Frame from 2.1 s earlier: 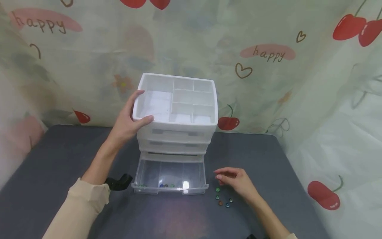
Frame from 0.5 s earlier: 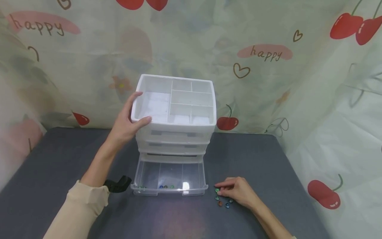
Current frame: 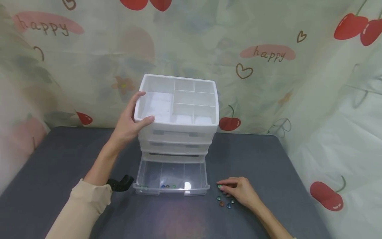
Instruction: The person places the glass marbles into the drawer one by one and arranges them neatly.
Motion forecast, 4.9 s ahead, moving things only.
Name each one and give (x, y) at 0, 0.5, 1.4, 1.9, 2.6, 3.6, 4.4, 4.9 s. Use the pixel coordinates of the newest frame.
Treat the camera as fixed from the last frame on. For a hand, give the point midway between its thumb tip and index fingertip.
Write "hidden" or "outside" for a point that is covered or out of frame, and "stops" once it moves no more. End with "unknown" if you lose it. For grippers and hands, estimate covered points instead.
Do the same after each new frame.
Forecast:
green glass marble: (220, 187) (219, 182) (210, 169) (201, 166) (184, 164) (167, 167) (161, 173) (161, 177)
right hand: (217, 184) (217, 179) (209, 167) (201, 165) (185, 163) (167, 166) (163, 170) (163, 174)

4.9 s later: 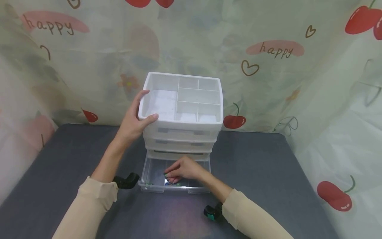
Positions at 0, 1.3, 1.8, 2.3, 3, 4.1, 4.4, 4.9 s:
green glass marble: (165, 175) (165, 184) stops
right hand: (168, 172) (172, 168) (182, 165) (193, 165) (214, 169) (232, 185) (236, 189) (237, 194)

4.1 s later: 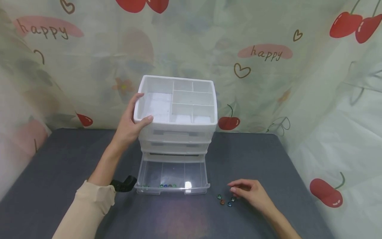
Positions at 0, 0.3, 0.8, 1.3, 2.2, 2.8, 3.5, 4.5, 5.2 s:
dark glass marble: (233, 199) (233, 199) (233, 199) (232, 199) (231, 195) (224, 188) (211, 176) (184, 173) (168, 172)
right hand: (228, 185) (231, 189) (232, 193) (230, 195) (229, 191) (221, 184) (209, 174) (185, 171) (170, 171)

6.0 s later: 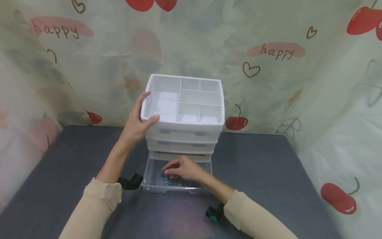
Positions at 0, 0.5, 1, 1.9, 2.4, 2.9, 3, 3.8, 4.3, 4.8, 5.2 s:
dark glass marble: (164, 172) (164, 174) (164, 176) (162, 185) stops
right hand: (165, 170) (166, 172) (165, 172) (170, 166) (178, 166) (189, 170) (192, 171) (215, 178) (225, 184) (232, 190) (235, 195)

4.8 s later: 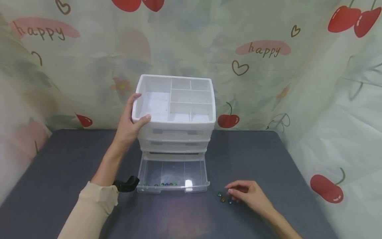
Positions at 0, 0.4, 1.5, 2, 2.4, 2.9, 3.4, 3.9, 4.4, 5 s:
blue glass marble: (230, 202) (230, 202) (229, 201) (229, 201) (229, 198) (230, 188) (224, 182) (216, 179) (207, 172) (189, 166)
right hand: (225, 187) (229, 192) (227, 197) (227, 197) (228, 195) (228, 186) (223, 180) (216, 176) (207, 171) (190, 166)

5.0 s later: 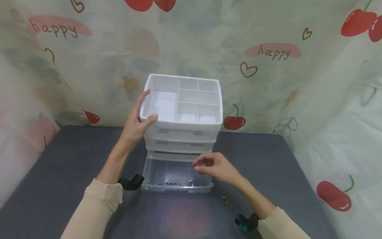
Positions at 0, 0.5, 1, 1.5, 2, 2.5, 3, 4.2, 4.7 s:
blue glass marble: (195, 167) (184, 166) (176, 164) (168, 166) (166, 173) (166, 176) (163, 184) stops
right hand: (195, 166) (184, 166) (177, 164) (169, 164) (168, 170) (168, 172) (168, 173) (177, 166) (188, 165)

